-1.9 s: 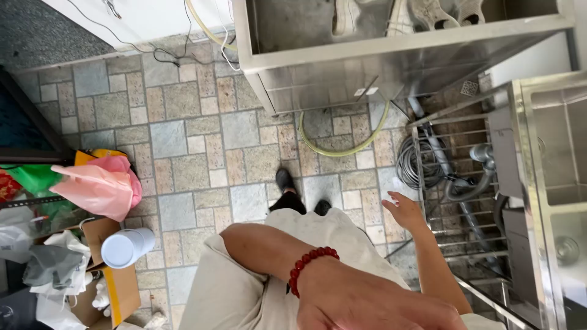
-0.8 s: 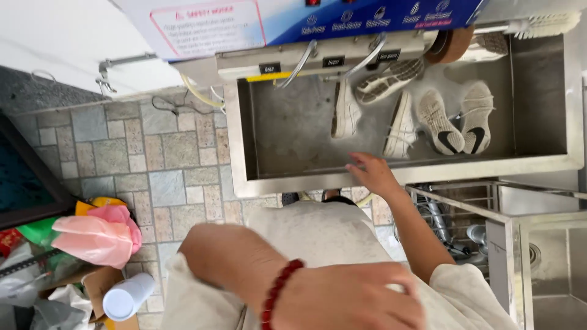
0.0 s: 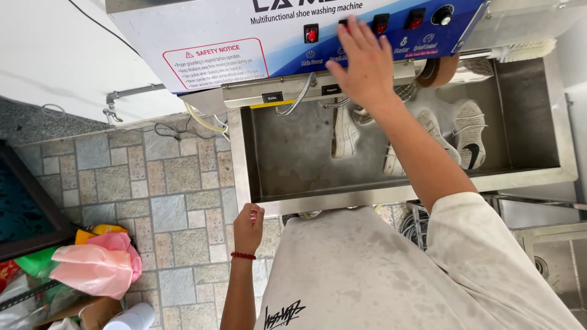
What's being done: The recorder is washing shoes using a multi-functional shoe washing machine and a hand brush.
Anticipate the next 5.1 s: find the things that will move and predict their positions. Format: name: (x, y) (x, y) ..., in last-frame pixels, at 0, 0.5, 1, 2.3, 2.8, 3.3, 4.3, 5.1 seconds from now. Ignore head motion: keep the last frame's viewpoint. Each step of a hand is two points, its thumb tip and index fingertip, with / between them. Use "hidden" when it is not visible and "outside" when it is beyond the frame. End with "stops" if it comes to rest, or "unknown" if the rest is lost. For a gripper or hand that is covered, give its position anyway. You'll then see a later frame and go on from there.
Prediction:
white sneaker with black swoosh: (435, 133) (435, 133) (435, 133) (435, 133) (435, 133) (435, 133) (428, 118) (443, 117)
left hand: (262, 209)/(261, 211) (259, 205)/(258, 205) (256, 206)/(256, 206) (308, 190)/(305, 180) (303, 192)/(296, 185) (302, 196)/(296, 190) (298, 203)/(293, 199) (309, 190)/(305, 185)
right hand: (330, 64)/(343, 24) (384, 56)/(390, 15) (426, 51)/(436, 20) (437, 184)/(445, 175) (425, 142)/(430, 119) (370, 139)/(378, 125) (427, 130)/(430, 127) (448, 135)/(467, 119)

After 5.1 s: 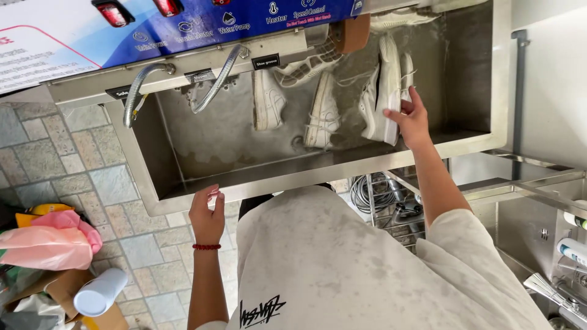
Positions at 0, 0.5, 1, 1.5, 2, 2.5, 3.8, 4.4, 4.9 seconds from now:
white sneaker with black swoosh: (382, 92) (384, 119) (303, 150) (213, 169) (139, 140) (160, 111) (163, 103) (168, 103) (186, 84)
left hand: (221, 194)/(217, 188) (230, 192)/(227, 185) (265, 178)/(265, 150) (181, 153)/(189, 132) (63, 125)/(80, 102) (127, 65)/(148, 64) (120, 49)/(145, 48) (121, 41)/(148, 41) (118, 42)/(145, 43)
right hand: (387, 113)/(412, 88) (382, 158)/(396, 121) (308, 189)/(337, 150) (242, 196)/(242, 168) (190, 173)/(196, 128) (148, 156)/(172, 122) (156, 142)/(170, 110) (155, 134)/(182, 111) (164, 100)/(197, 79)

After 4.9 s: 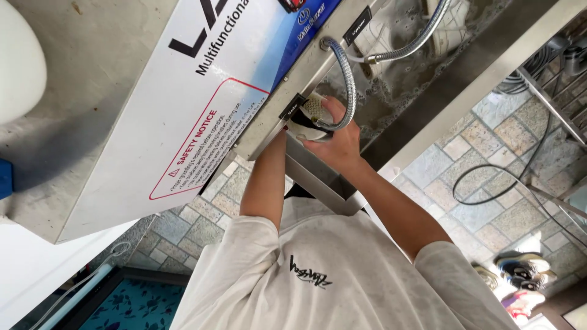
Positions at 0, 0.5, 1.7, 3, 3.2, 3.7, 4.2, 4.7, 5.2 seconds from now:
white sneaker with black swoosh: (310, 115) (311, 131) hidden (310, 130) (311, 151) (315, 151) (311, 155) (303, 158) (308, 159)
left hand: (243, 113)/(260, 101) (242, 111)/(260, 99) (238, 113)/(256, 101) (266, 104)/(280, 93) (266, 117)/(279, 103) (271, 120)/(284, 109) (273, 130)/(284, 120) (264, 131)/(272, 124) (276, 122)/(281, 116)
right hand: (304, 140)/(325, 103) (310, 162)/(339, 116) (289, 124)/(304, 94) (302, 157)/(321, 117) (315, 186)/(335, 148) (327, 194)/(350, 159) (324, 198)/(335, 159) (318, 196)/(323, 159) (316, 190)/(318, 164)

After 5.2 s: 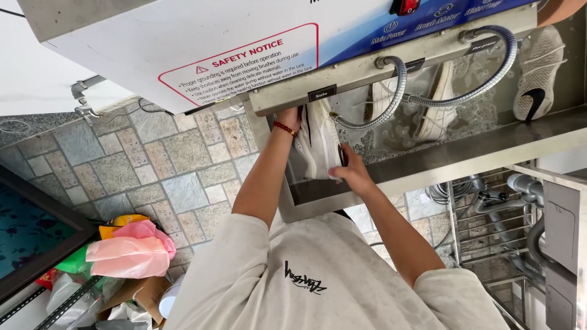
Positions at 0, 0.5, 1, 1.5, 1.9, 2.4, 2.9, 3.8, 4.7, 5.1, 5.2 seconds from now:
white sneaker with black swoosh: (318, 139) (321, 142) (318, 135) (312, 130) (306, 124) (305, 124) (309, 126) (323, 128) (325, 140) (325, 137) (328, 136)
left hand: (296, 90)/(299, 88) (289, 92)/(298, 87) (278, 86)/(287, 78) (276, 76)/(282, 69) (274, 75)/(281, 68) (253, 89)/(260, 82) (249, 106)/(256, 98) (295, 75)/(297, 70) (294, 97)/(300, 94) stops
right hand: (332, 170)/(335, 147) (335, 180)/(336, 151) (338, 155)/(331, 139) (325, 139)/(321, 135) (313, 105)/(314, 114) (315, 100)/(313, 114) (320, 106)/(317, 116) (335, 153)/(330, 140) (334, 179)/(349, 142) (333, 175)/(350, 142) (332, 174)/(351, 141)

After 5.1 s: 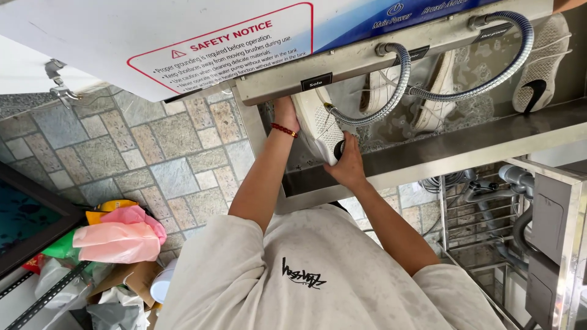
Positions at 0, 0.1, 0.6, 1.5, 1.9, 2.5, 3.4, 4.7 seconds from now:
white sneaker with black swoosh: (318, 125) (321, 123) (326, 119) (335, 120) (338, 125) (345, 119) (342, 115) (342, 99)
left hand: (281, 79)/(289, 76) (284, 78)/(291, 76) (300, 74)/(310, 74) (281, 75)/(294, 72) (281, 76)/(294, 73) (280, 71)/(295, 65) (273, 70)/(283, 59) (293, 67)/(302, 59)
right hand: (326, 164)/(344, 131) (325, 163)/(345, 130) (317, 161)/(346, 135) (345, 156)/(380, 136) (364, 144)/(375, 127) (365, 142)/(383, 125) (375, 111)/(366, 111) (367, 88)/(339, 96)

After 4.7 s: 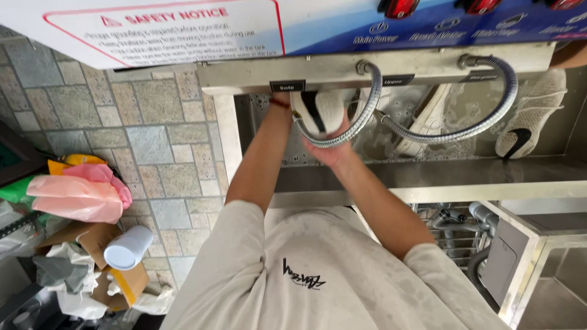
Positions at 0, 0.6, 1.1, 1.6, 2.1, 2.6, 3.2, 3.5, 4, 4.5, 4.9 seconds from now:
white sneaker with black swoosh: (319, 110) (305, 103) (306, 94) (300, 102) (299, 98) (298, 95) (297, 91) (303, 104) (314, 126) (318, 131) (315, 142)
left hand: (278, 63)/(290, 57) (276, 87)/(288, 78) (323, 100)/(307, 84) (313, 84)/(300, 69) (303, 78)/(294, 69) (312, 81)/(300, 74) (317, 91)/(302, 84) (314, 113)/(289, 91) (278, 104)/(280, 83) (273, 78)/(292, 75) (273, 83)/(293, 76)
right hand: (341, 106)/(310, 108) (328, 80)/(305, 78) (321, 70)/(300, 71) (317, 66)/(300, 64) (309, 67)/(292, 68) (313, 72)/(295, 69) (321, 72)/(300, 74) (324, 84)/(302, 83) (334, 117)/(314, 113) (343, 131)/(318, 127) (339, 138)/(317, 139)

